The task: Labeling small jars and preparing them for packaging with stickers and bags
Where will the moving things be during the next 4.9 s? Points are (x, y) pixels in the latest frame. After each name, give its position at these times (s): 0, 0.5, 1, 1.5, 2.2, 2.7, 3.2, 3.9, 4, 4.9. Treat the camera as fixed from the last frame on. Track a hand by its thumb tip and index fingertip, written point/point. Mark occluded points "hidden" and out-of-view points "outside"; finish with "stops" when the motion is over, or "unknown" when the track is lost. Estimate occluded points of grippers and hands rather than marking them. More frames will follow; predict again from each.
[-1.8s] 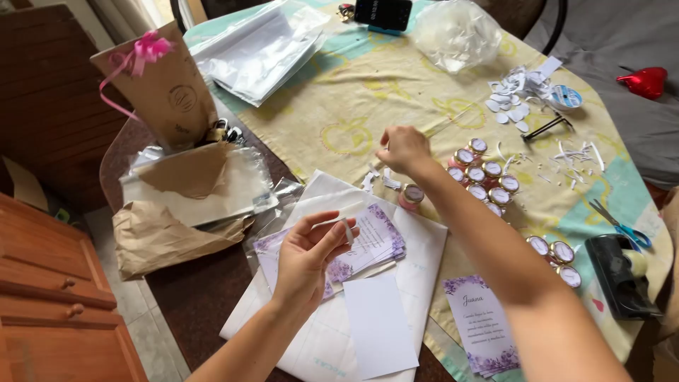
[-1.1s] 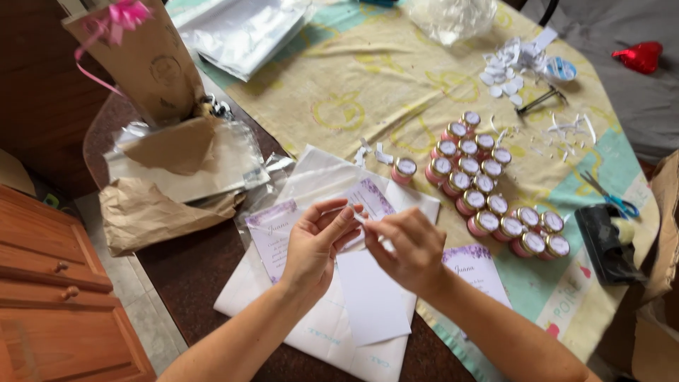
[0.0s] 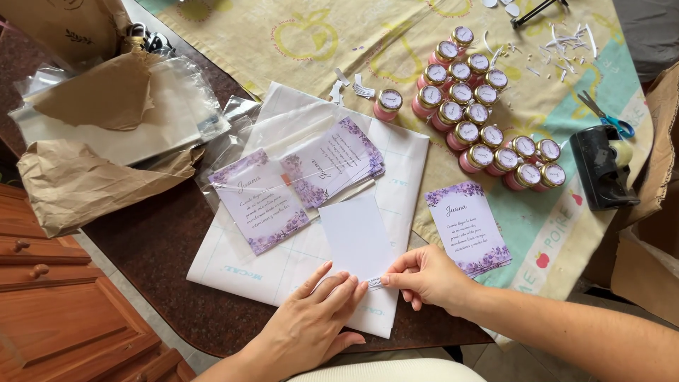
purple floral card: (358, 240) (358, 240) (358, 240) (358, 242) (361, 247) (360, 253) (392, 229) (469, 240) stops
purple floral card: (259, 202) (259, 202) (259, 202) (259, 202) (259, 202) (259, 202) (259, 202) (254, 199) (254, 198) (221, 208)
small printed sticker: (373, 283) (373, 280) (371, 281) (374, 282) (367, 286) (358, 293) hidden hidden hidden hidden
left hand: (368, 340)/(365, 284) (366, 338)/(361, 284) (365, 335)/(363, 284) (363, 340)/(369, 285) (355, 320)/(350, 273) (359, 296)/(347, 254) (376, 306)/(384, 291) (281, 250)/(254, 209) (289, 256)/(279, 222) (172, 183)/(169, 174)
right hand: (380, 279)/(386, 284) (381, 311)/(372, 283) (387, 300)/(377, 277) (403, 287)/(397, 274) (406, 292)/(400, 282) (421, 297)/(401, 271) (416, 251)/(412, 236) (438, 217)/(441, 189) (410, 221)/(411, 194) (343, 254)/(334, 225)

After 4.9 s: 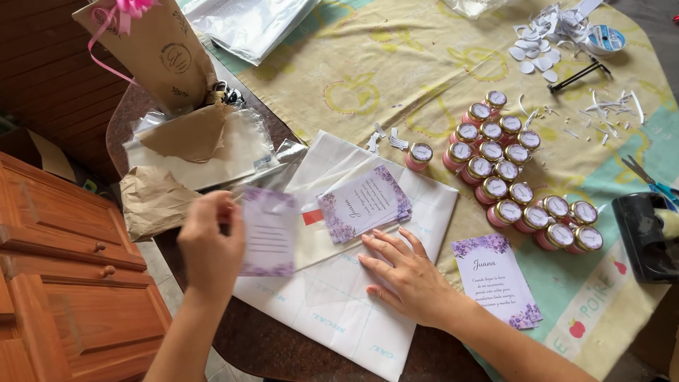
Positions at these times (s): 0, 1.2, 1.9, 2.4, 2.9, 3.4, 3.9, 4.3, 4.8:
purple floral card: (265, 232) (366, 275) (356, 286) (384, 242) (387, 223) (387, 222) (387, 222) (389, 222) (444, 200)
clear cellophane bag: (308, 228) (351, 263) (347, 271) (358, 258) (359, 251) (358, 251) (359, 252) (358, 250) (346, 240)
left hand: (232, 206)/(231, 199) (364, 246)/(363, 239) (365, 254)/(371, 249) (351, 255)/(351, 226) (351, 260)/(346, 235) (354, 255)/(346, 238) (347, 246)/(343, 228) (344, 242)/(343, 225) (331, 227)/(330, 206)
right hand: (366, 288)/(361, 259) (410, 227)/(417, 226) (398, 269)/(394, 264) (424, 229)/(424, 230) (430, 219)/(432, 221) (430, 219)/(432, 219) (430, 218)/(433, 219) (433, 217)/(436, 218) (486, 207)/(490, 203)

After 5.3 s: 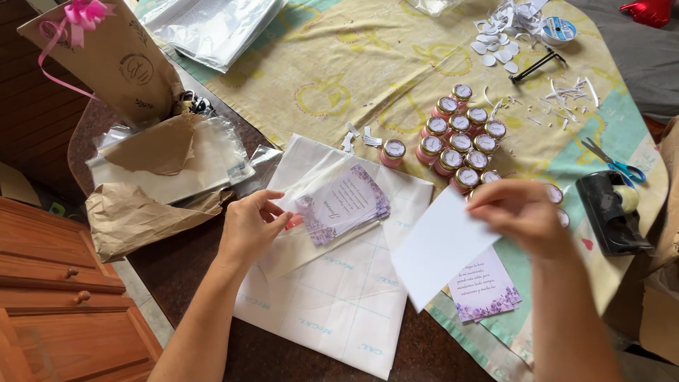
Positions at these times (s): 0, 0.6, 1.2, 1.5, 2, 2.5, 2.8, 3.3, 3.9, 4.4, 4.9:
purple floral card: (443, 248) (364, 272) stops
small printed sticker: hidden hidden (373, 140) (376, 132) (398, 130) (378, 133) (357, 179) (393, 255) (403, 284) (405, 291) (405, 292)
clear cellophane bag: (318, 228) (316, 216) (314, 211) (315, 210) (301, 220) stops
left hand: (289, 216)/(285, 199) (284, 231)/(262, 180) (284, 211)/(264, 171) (284, 208)/(268, 174) (340, 213)/(341, 198) (328, 212)/(331, 200) (357, 212)/(356, 193) (388, 263)/(392, 256) (389, 292)/(400, 284) (387, 293)/(403, 290) (388, 296)/(402, 291)
right hand: (475, 212)/(471, 206) (368, 236)/(365, 215) (378, 148)/(385, 142) (381, 138)/(380, 128) (393, 132)/(395, 124) (376, 136)/(378, 132) (371, 185)/(371, 176) (395, 256)/(401, 248) (416, 291)/(411, 283) (421, 300)/(414, 290) (420, 301)/(414, 291)

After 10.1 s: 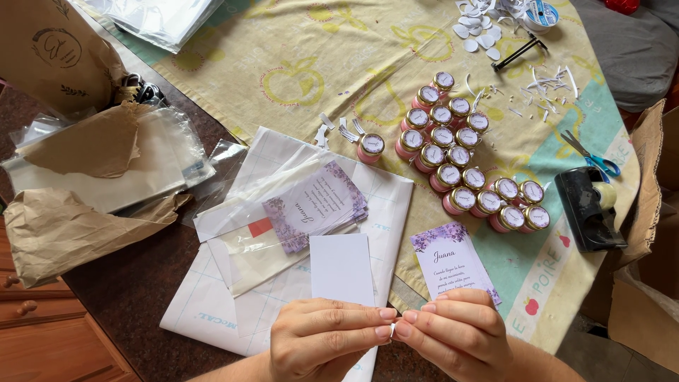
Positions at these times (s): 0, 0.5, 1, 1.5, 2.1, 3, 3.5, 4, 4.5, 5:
small printed sticker: (393, 330) (391, 328) (392, 330) (394, 329) (397, 330) (295, 206) (299, 219) (360, 314) (350, 321) (345, 326)
left hand: (374, 341)/(390, 331) (373, 340)/(388, 331) (374, 342)/(391, 331) (373, 340)/(390, 332) (373, 343)/(393, 333) (286, 209)/(280, 191) (291, 212)/(286, 195) (304, 328)/(304, 324) (333, 369)/(334, 325) (343, 379)/(336, 320)
right hand: (410, 334)/(404, 326) (404, 330)/(403, 325) (406, 331)/(404, 324) (399, 337)/(403, 323) (399, 338)/(403, 322) (328, 109)/(333, 105) (296, 241)/(308, 239) (374, 314)/(376, 315) (357, 315)/(363, 317) (360, 349)/(350, 323)

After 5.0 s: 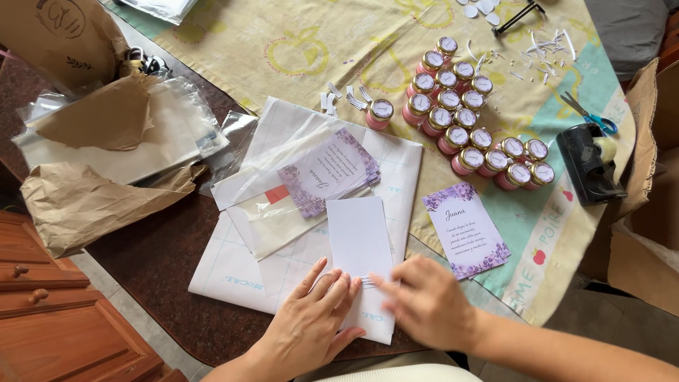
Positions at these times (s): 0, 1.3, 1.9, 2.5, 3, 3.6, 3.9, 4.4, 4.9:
purple floral card: (359, 241) (362, 253) (391, 260) (441, 248) stops
small printed sticker: (367, 281) (358, 295) hidden hidden hidden hidden hidden hidden hidden
clear cellophane bag: (289, 191) (289, 191) (289, 191) (315, 204) (339, 239) (350, 249) (356, 249) (373, 246) (359, 245)
left hand: (368, 330)/(358, 278) (386, 308)/(306, 209) (397, 258)/(428, 248) (365, 248)/(366, 247) (374, 186)/(372, 193) (360, 195)/(350, 187) (375, 203)/(376, 166) (365, 212)/(358, 216) (353, 203)/(347, 209)
right hand: (383, 301)/(372, 278) (366, 209)/(368, 188) (423, 223)/(413, 214) (416, 209)/(408, 227) (389, 215)/(384, 216) (383, 215)/(392, 192) (385, 212)/(387, 212) (388, 225)/(386, 223) (463, 152)/(486, 153)

